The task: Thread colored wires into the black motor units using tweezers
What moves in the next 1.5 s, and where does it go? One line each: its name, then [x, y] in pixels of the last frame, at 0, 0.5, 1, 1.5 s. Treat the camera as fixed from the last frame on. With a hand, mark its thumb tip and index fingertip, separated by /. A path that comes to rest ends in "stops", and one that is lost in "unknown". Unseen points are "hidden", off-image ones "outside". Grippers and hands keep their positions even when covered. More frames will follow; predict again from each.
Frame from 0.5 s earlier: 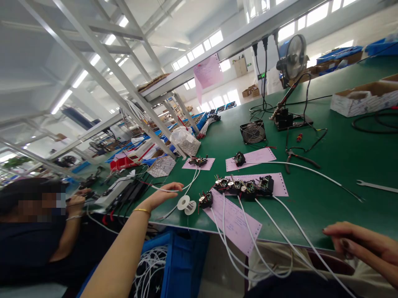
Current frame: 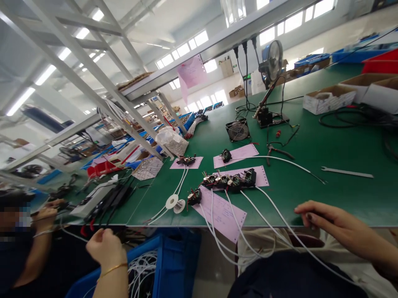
small silver wrench: [347, 172] [347, 172] [347, 172] [337, 173]
left hand: [115, 211]/[114, 212] [191, 225]/[196, 219] [202, 218]/[206, 214] [208, 222]/[214, 221]
right hand: [308, 213]/[295, 215] [306, 210]/[316, 230] [342, 184]/[334, 176] [357, 180]/[342, 174]

